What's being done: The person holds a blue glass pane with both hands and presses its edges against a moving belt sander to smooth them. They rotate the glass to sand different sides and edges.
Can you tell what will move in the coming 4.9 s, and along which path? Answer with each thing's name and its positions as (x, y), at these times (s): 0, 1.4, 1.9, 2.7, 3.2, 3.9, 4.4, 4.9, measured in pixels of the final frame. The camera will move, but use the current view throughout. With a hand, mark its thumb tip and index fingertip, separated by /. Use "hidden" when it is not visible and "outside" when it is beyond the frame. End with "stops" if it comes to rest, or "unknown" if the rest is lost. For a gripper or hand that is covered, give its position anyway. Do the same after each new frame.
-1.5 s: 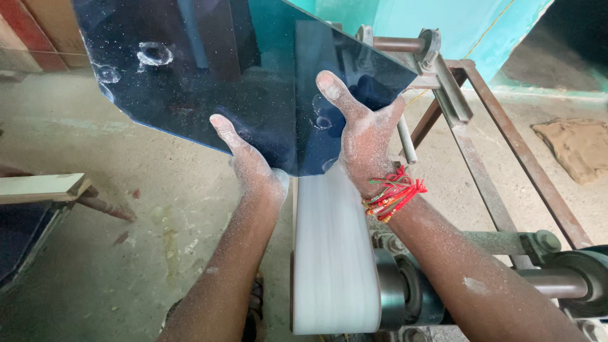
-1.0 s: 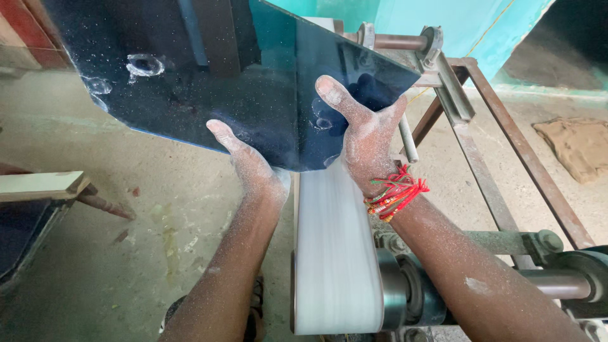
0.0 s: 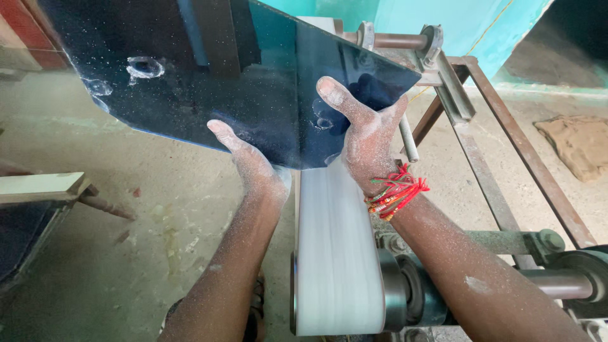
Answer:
blue glass pane: (233, 71) (239, 69) (241, 69) (249, 65) (255, 61) (261, 57) stops
left hand: (211, 129)/(244, 116) (218, 123)/(247, 121) (218, 121)/(249, 118) (223, 115)/(250, 123) (226, 111)/(253, 118) (228, 103)/(258, 113) (235, 101)/(247, 130) (235, 103)/(238, 134)
right hand: (326, 89)/(358, 61) (331, 80)/(360, 61) (331, 80)/(358, 63) (338, 74)/(365, 62) (344, 72)/(372, 65) (353, 70)/(371, 62) (359, 69)/(376, 57) (367, 73)/(387, 58)

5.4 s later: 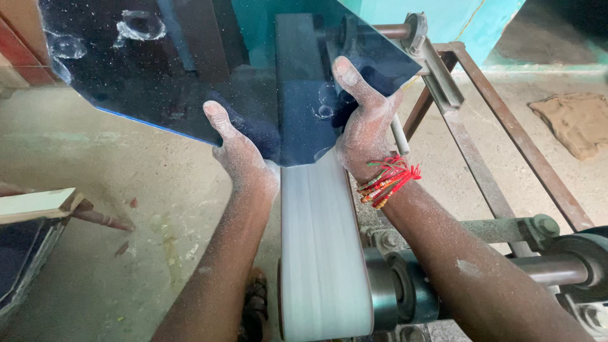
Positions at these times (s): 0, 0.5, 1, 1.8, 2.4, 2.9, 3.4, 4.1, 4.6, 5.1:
blue glass pane: (233, 55) (226, 56) (227, 54) (234, 48) (278, 46) (301, 39) (331, 41) (341, 37) (315, 39) (268, 48)
left hand: (209, 105)/(220, 137) (204, 110)/(222, 128) (206, 108)/(216, 139) (213, 98)/(207, 139) (245, 64)/(219, 99) (263, 50)/(250, 72) (298, 52)/(278, 67) (308, 45)/(285, 74) (277, 49)/(247, 72) (242, 69)/(220, 107)
right hand: (341, 66)/(359, 49) (338, 70)/(354, 48) (344, 73)/(367, 51) (359, 74)/(350, 62) (378, 75)/(368, 66) (365, 60)/(406, 34) (378, 65)/(383, 66) (383, 60)/(390, 58) (365, 48)/(380, 50) (322, 50)/(354, 48)

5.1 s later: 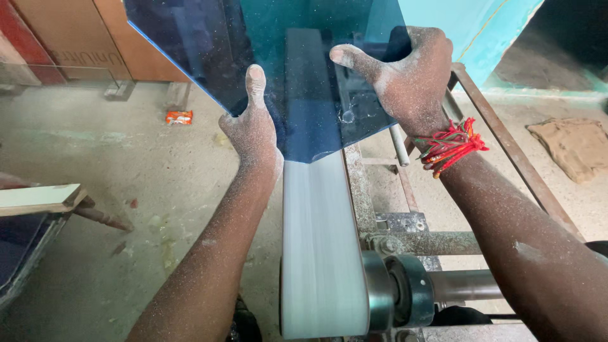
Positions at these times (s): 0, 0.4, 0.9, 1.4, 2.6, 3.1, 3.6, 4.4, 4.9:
blue glass pane: (283, 52) (299, 55) (317, 51) (335, 52) (291, 50) (256, 51) (241, 54) (218, 56) (213, 55)
left hand: (256, 71)/(231, 108) (265, 64)/(238, 93) (279, 56)/(256, 78) (302, 51)/(278, 69) (263, 64)/(243, 93) (241, 78)/(235, 112) (233, 88)/(234, 120) (211, 96)/(235, 113) (206, 100)/(231, 120)
right hand: (336, 56)/(365, 57) (349, 56)/(375, 60) (363, 57)/(376, 59) (380, 64)/(391, 68) (346, 50)/(382, 59) (316, 48)/(364, 53) (308, 53)/(359, 49) (284, 58)/(340, 35) (276, 62)/(335, 46)

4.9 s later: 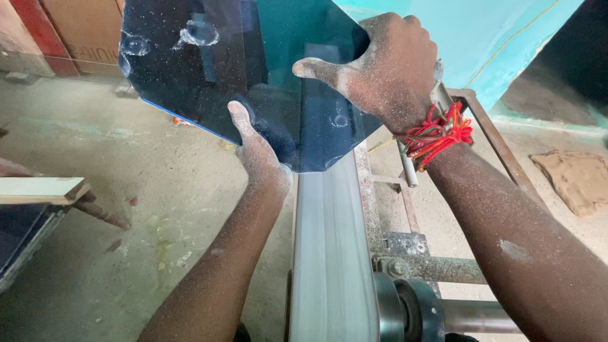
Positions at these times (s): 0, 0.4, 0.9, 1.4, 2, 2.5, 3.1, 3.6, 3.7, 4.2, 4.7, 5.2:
blue glass pane: (247, 65) (248, 67) (250, 68) (259, 67) (268, 64) (289, 61) (371, 68) (363, 77) (363, 77) (363, 78) (357, 81) (363, 82)
left hand: (234, 105)/(252, 126) (233, 106)/(252, 127) (236, 106)/(254, 126) (244, 103)/(256, 129) (250, 98)/(253, 130) (263, 83)/(251, 124) (330, 68)/(304, 92) (332, 77)/(312, 90) (332, 77)/(313, 89) (327, 81)/(306, 88) (322, 83)/(305, 95) (328, 84)/(310, 90)
right hand: (309, 77)/(366, 67) (308, 78)/(365, 69) (311, 79)/(368, 63) (324, 78)/(375, 69) (328, 79)/(380, 73) (342, 68)/(381, 73) (387, 102)/(402, 86) (380, 106)/(396, 90) (380, 107)/(395, 91) (380, 111)/(397, 94) (376, 112)/(389, 103) (379, 112)/(396, 94)

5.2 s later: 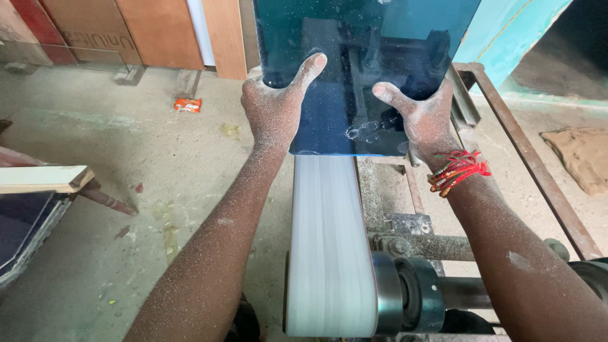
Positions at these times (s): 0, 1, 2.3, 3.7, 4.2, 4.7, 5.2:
blue glass pane: (357, 57) (358, 58) (339, 56) (383, 61) (385, 62) (362, 61) (353, 61)
left hand: (321, 61)/(303, 69) (321, 60)/(301, 72) (303, 55)/(284, 70) (346, 62)/(327, 69) (347, 63)/(329, 73) (323, 61)/(306, 73) (318, 63)/(301, 74)
right hand: (375, 89)/(393, 69) (376, 89)/(394, 72) (361, 89)/(378, 70) (398, 94)/(423, 75) (400, 94)/(428, 75) (380, 94)/(406, 72) (374, 94)/(400, 77)

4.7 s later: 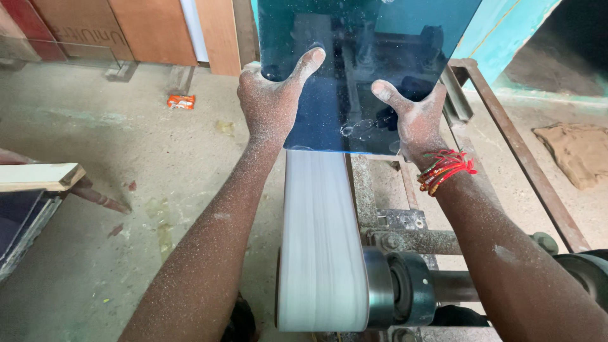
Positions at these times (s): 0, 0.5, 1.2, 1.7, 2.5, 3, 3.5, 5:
blue glass pane: (357, 55) (348, 56) (341, 56) (333, 55) (300, 60) (301, 57) (296, 53) (290, 56)
left hand: (318, 56)/(301, 67) (313, 57)/(297, 69) (305, 59)/(290, 71) (298, 58)/(280, 67) (265, 56)/(230, 69) (265, 53)/(235, 43) (260, 53)/(228, 61) (254, 49)/(218, 64)
right hand: (376, 89)/(402, 67) (370, 89)/(395, 72) (362, 89)/(383, 66) (356, 87)/(381, 63) (331, 81)/(341, 78) (333, 84)/(342, 76) (331, 84)/(338, 79) (327, 77)/(331, 75)

